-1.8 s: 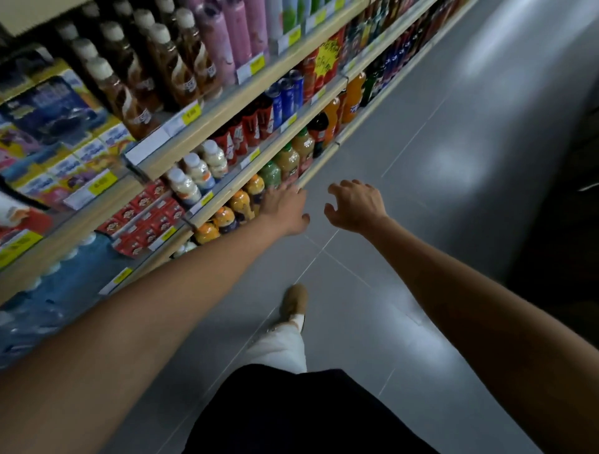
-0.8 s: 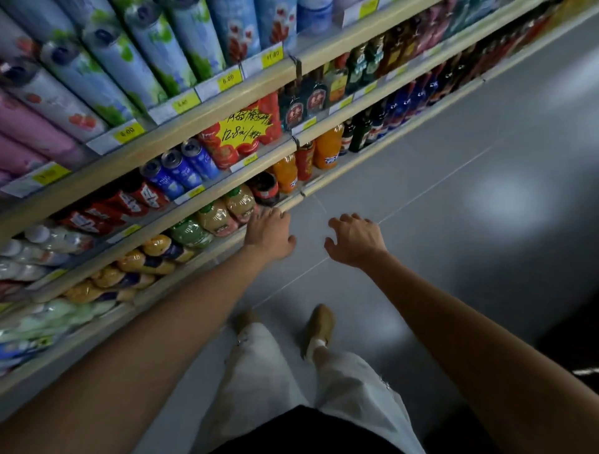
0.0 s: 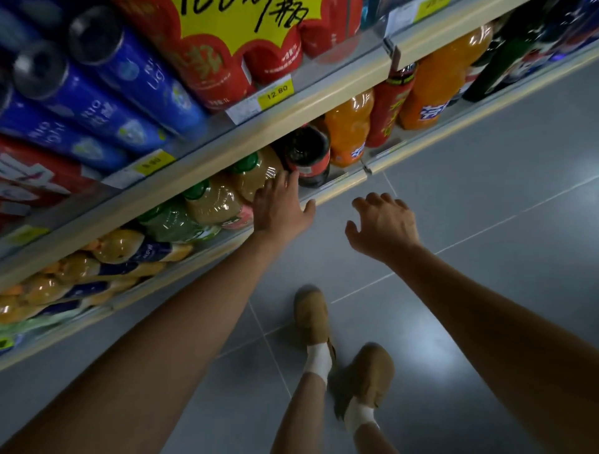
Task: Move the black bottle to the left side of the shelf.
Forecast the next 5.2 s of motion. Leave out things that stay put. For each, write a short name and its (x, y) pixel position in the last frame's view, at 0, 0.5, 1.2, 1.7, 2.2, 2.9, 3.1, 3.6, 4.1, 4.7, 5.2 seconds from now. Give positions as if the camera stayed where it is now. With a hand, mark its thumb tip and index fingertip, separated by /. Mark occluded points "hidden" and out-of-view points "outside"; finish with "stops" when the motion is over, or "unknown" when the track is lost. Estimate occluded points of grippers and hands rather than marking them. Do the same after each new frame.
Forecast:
black cola bottle with red label: (308, 155) (307, 147) (312, 182) (311, 172) (331, 211) outside outside hidden outside outside outside
left hand: (312, 197)/(294, 166) (318, 150)/(275, 127) (323, 205)/(293, 166) (315, 164)/(314, 150) (317, 168)/(324, 163) unknown
right hand: (345, 217)/(357, 201) (319, 200)/(332, 186) (308, 211)/(328, 165) (304, 199)/(331, 152) (335, 255)/(354, 192) outside unknown

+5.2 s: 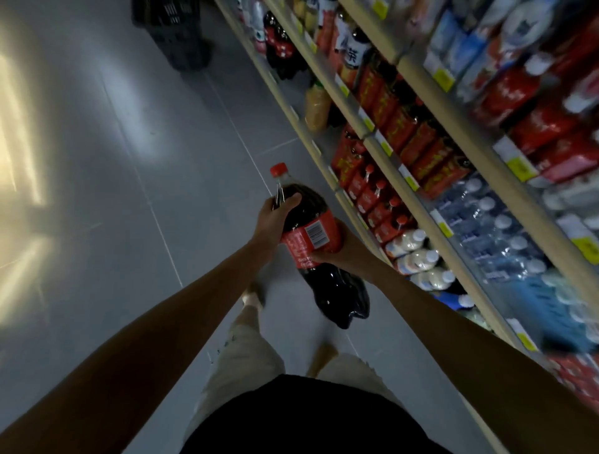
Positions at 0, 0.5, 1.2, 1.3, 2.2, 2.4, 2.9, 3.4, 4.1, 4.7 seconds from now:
black cola bottle with red label: (314, 243) (241, 101) (235, 3) outside (263, 66) (271, 71) (279, 60) (281, 61) (289, 58) (290, 57)
left hand: (298, 195)/(289, 196) (226, 50)/(222, 60) outside outside (267, 43)/(268, 43) (269, 50)/(273, 49) (274, 44)/(279, 39) (281, 52)/(286, 43) stops
right hand: (308, 258)/(318, 219) (232, 110)/(250, 92) (222, 0)/outside outside (251, 68)/(274, 62) (260, 76)/(284, 66) (270, 70)/(293, 58) (271, 67)/(291, 58) (277, 61)/(298, 57) (278, 61)/(301, 56)

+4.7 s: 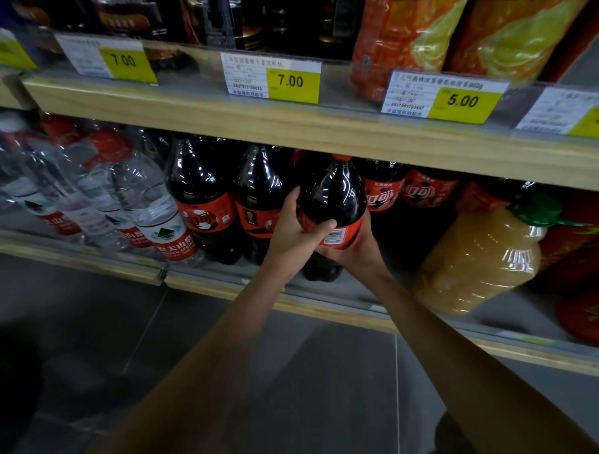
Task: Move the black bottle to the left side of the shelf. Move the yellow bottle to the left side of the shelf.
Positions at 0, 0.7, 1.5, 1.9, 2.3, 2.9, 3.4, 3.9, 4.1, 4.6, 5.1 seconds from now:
black cola bottle with red label: (332, 215) (332, 219) (349, 222) stops
yellow juice bottle with green cap: (482, 258) (482, 258) (482, 258) (482, 258) (484, 254) (505, 264) (502, 261) (517, 321) (516, 372) outside hidden
left hand: (334, 222)/(301, 184) (335, 229)/(307, 208) (425, 307)/(411, 264) (437, 296)/(426, 249) (450, 272)/(454, 214) (510, 254)/(482, 215) (517, 258)/(501, 221) (517, 272)/(480, 258) (518, 323)/(484, 313) outside/(586, 408) unknown
right hand: (310, 247)/(348, 196) (333, 246)/(349, 207) (462, 329)/(472, 308) (480, 318)/(504, 304) (448, 284)/(507, 282) (473, 301)/(531, 266) (470, 295)/(518, 255) (508, 358)/(517, 292) (511, 411)/(513, 344) outside unknown

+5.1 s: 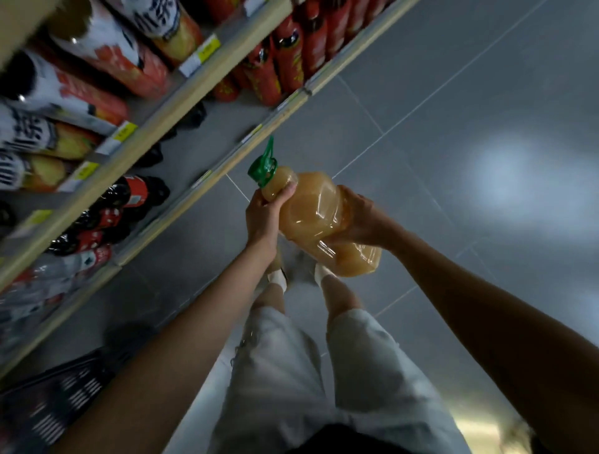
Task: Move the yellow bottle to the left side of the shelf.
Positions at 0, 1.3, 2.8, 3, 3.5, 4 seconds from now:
yellow juice bottle with green cap: (316, 215) outside hidden hidden outside outside
left hand: (293, 182)/(284, 183) outside unknown
right hand: (322, 241)/(332, 189) outside unknown

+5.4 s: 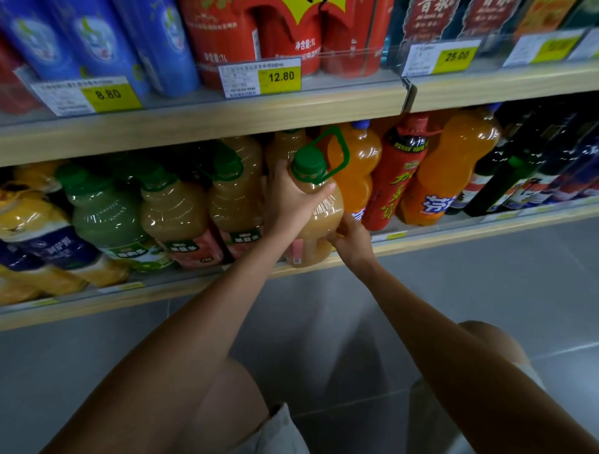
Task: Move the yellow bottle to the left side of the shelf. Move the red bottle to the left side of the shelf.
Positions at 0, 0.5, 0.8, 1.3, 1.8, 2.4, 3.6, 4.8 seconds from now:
yellow juice bottle with green cap: (314, 211) (308, 211) (304, 207) (301, 200) (298, 200) (302, 195) (309, 190) (309, 190)
left hand: (335, 185)/(297, 164) (323, 200)/(293, 167) (322, 189)/(282, 163) (315, 187)/(283, 154) (313, 183)/(283, 155) (317, 187)/(283, 163) (389, 208)/(377, 174) (417, 177)/(428, 157)
right hand: (325, 237)/(328, 220) (324, 231)/(325, 207) (305, 251)/(316, 216) (303, 242)/(312, 208) (300, 240)/(313, 218) (309, 234)/(314, 217) (410, 224)/(419, 212) (380, 197)/(407, 170)

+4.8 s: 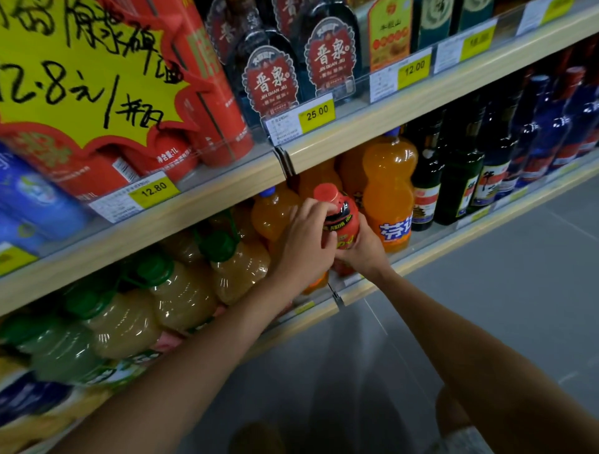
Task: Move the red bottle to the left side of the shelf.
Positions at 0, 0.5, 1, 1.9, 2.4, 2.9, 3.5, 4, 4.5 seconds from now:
red herbal tea bottle with yellow lettering: (340, 223) (336, 247) (350, 255) (358, 328) (387, 364) outside hidden hidden hidden
left hand: (333, 229)/(337, 206) (345, 269)/(314, 219) (342, 231)/(308, 198) (345, 283)/(315, 284) (366, 307)/(341, 314) (233, 451)/outside unknown
right hand: (323, 249)/(344, 211) (329, 272)/(342, 226) (335, 271)/(344, 229) (345, 350)/(352, 311) (374, 385)/(382, 343) unknown

